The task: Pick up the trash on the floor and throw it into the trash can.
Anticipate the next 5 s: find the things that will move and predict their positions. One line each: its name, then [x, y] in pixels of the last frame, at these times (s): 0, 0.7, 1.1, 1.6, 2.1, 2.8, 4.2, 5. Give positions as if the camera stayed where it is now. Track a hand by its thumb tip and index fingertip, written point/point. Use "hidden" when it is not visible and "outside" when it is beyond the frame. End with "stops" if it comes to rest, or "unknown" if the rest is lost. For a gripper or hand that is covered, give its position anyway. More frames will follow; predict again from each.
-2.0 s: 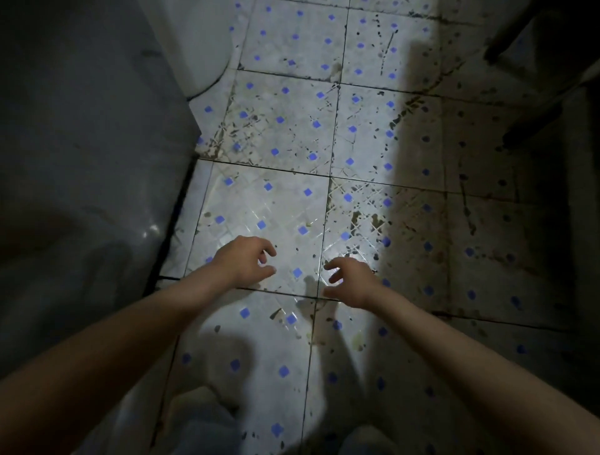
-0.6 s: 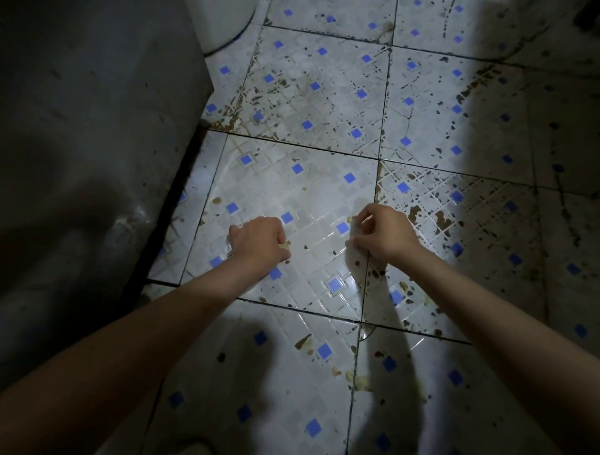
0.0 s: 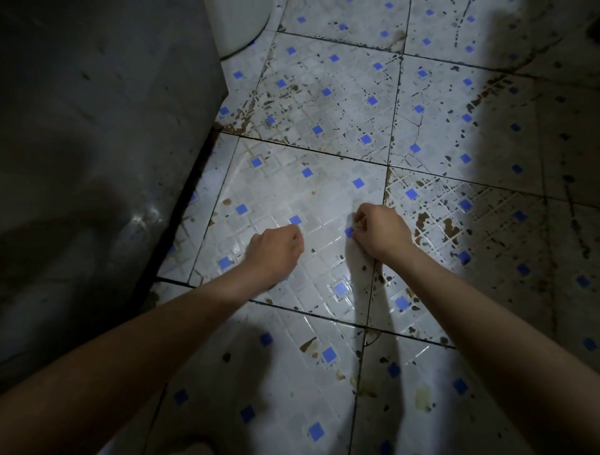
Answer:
left hand: [298, 239]/[298, 245] [290, 243]/[298, 250] [285, 222]/[290, 232] [308, 191]/[305, 191] [317, 191]/[312, 189] [320, 210]/[310, 215] [335, 272]/[346, 280] [372, 285]/[365, 279]
right hand: [356, 227]/[359, 222] [366, 225]/[362, 224] [361, 214]/[359, 221] [372, 225]/[371, 232] [375, 230]/[378, 236] [401, 267]/[408, 276] [406, 289]/[405, 290] [421, 324]/[419, 340]

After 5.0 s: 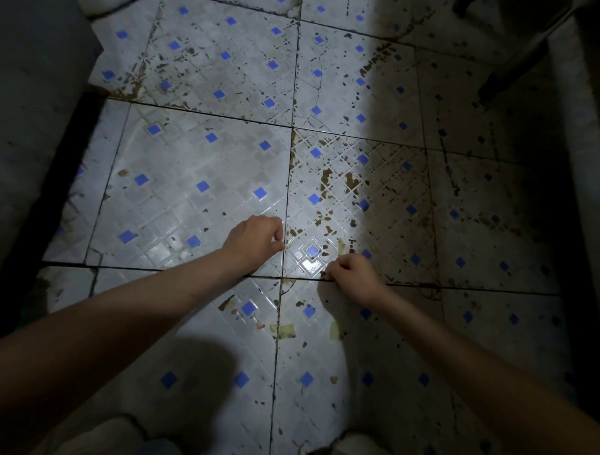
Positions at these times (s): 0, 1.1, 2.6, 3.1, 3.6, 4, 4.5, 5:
left hand: [285, 239]/[279, 235] [261, 244]/[272, 245] [264, 250]/[278, 259] [267, 255]/[280, 264] [268, 280]/[267, 273] [262, 280]/[262, 274] [249, 290]/[249, 282] [235, 317]/[235, 301]
right hand: [331, 267]/[330, 282] [343, 282]/[335, 280] [345, 273]/[336, 278] [333, 256]/[339, 255] [332, 249]/[344, 242] [333, 250]/[336, 250] [331, 266]/[334, 280] [312, 299]/[306, 318]

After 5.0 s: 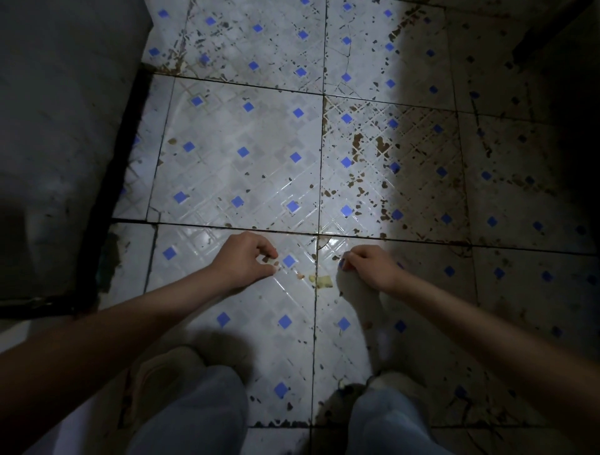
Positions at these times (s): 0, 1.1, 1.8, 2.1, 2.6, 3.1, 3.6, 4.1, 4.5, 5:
left hand: [278, 267]/[277, 255] [275, 259]/[270, 257] [241, 237]/[241, 257] [231, 243]/[245, 253] [261, 258]/[256, 244] [257, 253]/[251, 253] [241, 252]/[237, 264] [224, 263]/[232, 264] [237, 272]/[234, 276] [244, 283]/[242, 277]
right hand: [347, 253]/[342, 268] [337, 279]/[335, 283] [327, 278]/[328, 281] [319, 277]/[319, 280] [321, 278]/[319, 283] [320, 279]/[318, 282] [309, 286]/[312, 273] [311, 273]/[315, 275] [311, 274]/[315, 276] [310, 282]/[317, 281]

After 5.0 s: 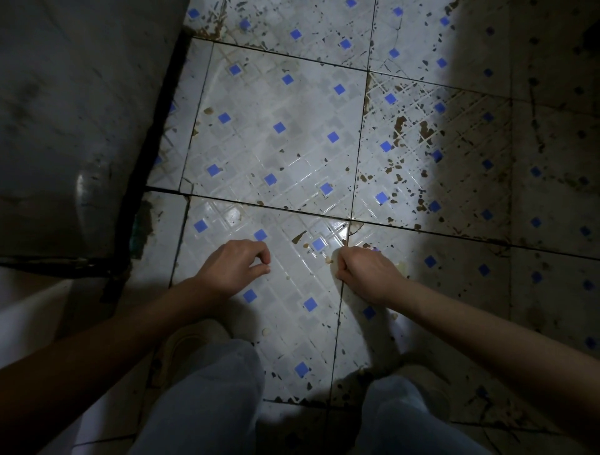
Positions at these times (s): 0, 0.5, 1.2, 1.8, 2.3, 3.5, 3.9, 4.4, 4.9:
left hand: [272, 262]/[270, 257] [270, 259]/[267, 257] [278, 257]/[269, 270] [276, 258]/[277, 266] [285, 252]/[276, 270] [292, 273]/[291, 264] [292, 273]/[289, 269] [291, 277]/[284, 270] [314, 264]/[308, 262]
right hand: [338, 268]/[345, 267] [337, 266]/[345, 267] [326, 264]/[331, 262] [350, 249]/[350, 266] [355, 258]/[347, 270] [329, 268]/[333, 262] [330, 269]/[336, 269] [333, 270]/[336, 271] [337, 267]/[345, 268]

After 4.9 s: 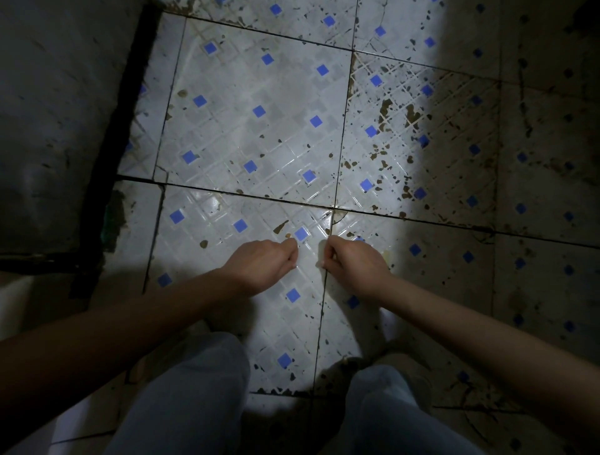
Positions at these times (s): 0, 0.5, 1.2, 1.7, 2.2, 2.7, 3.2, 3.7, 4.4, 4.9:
left hand: [297, 255]/[291, 252] [298, 258]/[292, 251] [285, 254]/[280, 255] [290, 253]/[294, 258] [291, 238]/[292, 254] [288, 234]/[286, 240] [292, 240]/[286, 225] [292, 231]/[288, 223] [300, 240]/[294, 239] [306, 248]/[301, 247]
right hand: [320, 257]/[329, 258] [321, 257]/[334, 261] [330, 251]/[337, 262] [340, 253]/[334, 259] [336, 254]/[329, 257] [342, 252]/[344, 255] [325, 267]/[331, 254] [323, 264]/[327, 262] [334, 263]/[340, 261] [332, 265]/[338, 260]

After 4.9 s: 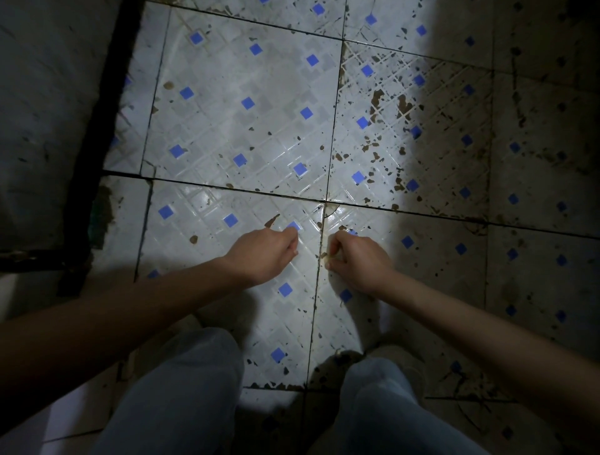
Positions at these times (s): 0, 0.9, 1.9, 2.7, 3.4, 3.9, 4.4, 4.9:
pale green leaf scrap: hidden hidden hidden [378, 252] [374, 245] [361, 248] [376, 255] [383, 259]
left hand: [298, 242]/[293, 241] [306, 244]/[292, 261] [322, 252]/[322, 247] [347, 268]/[346, 259] [336, 257]/[327, 255] [335, 264]/[315, 269] [338, 265]/[314, 275] [336, 263]/[313, 275]
right hand: [324, 259]/[330, 254] [339, 248]/[346, 265] [358, 251]/[361, 270] [371, 264]/[388, 276] [371, 253]/[381, 236] [368, 251]/[371, 251] [380, 251]/[378, 262] [386, 250]/[389, 265]

